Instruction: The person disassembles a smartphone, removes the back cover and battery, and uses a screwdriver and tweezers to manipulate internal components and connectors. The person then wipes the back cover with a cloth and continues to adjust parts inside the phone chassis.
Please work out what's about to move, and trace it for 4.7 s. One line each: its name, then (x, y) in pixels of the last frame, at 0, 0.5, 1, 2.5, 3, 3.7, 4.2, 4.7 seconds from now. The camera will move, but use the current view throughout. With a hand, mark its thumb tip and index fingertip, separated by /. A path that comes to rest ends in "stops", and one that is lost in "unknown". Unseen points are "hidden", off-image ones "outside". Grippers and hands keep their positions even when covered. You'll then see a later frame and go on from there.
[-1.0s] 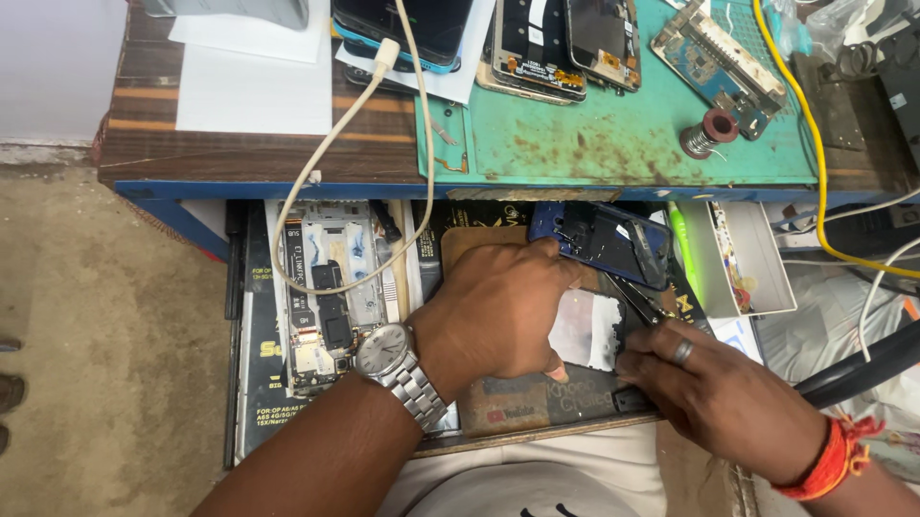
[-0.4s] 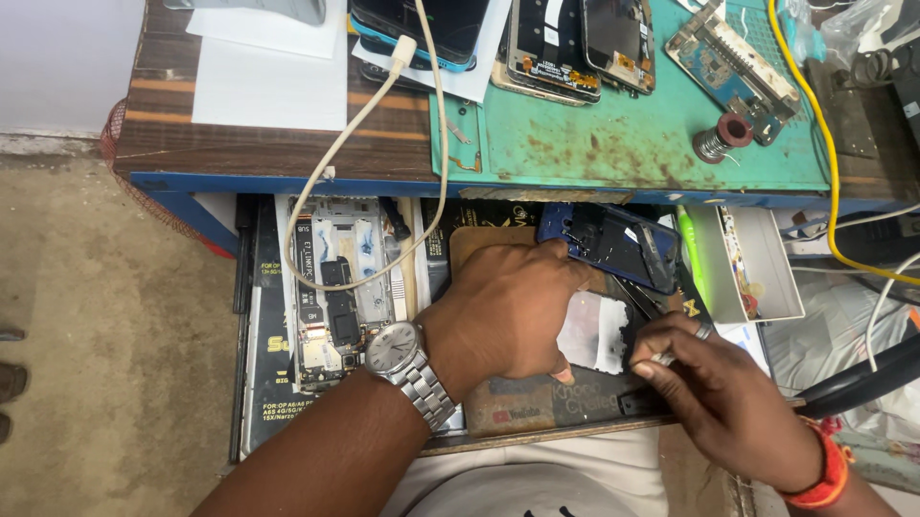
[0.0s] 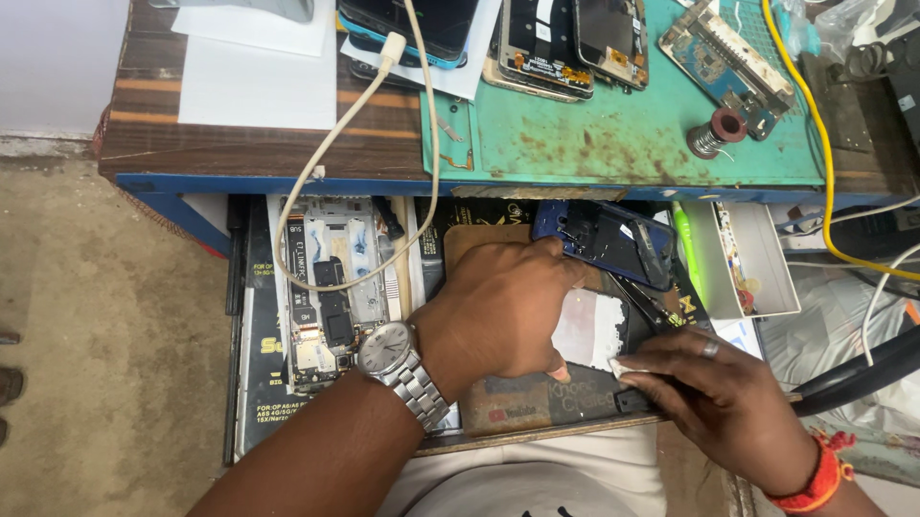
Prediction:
small white cloth wad: (620, 368) (588, 372) (593, 370) (617, 306) (617, 294) (625, 302) (630, 307) (662, 309)
left hand: (554, 381)/(590, 283) (556, 380)/(591, 287) (556, 382)/(572, 281) (559, 384)/(596, 285) (551, 386)/(582, 276) (552, 387)/(569, 243) (560, 386)/(578, 246) (570, 394)/(579, 287)
right hand: (644, 388)/(630, 362) (602, 385)/(602, 368) (611, 387)/(606, 370) (632, 314)/(625, 298) (631, 308)/(630, 297) (571, 292)/(581, 283) (645, 315)/(647, 303) (677, 334)/(677, 314)

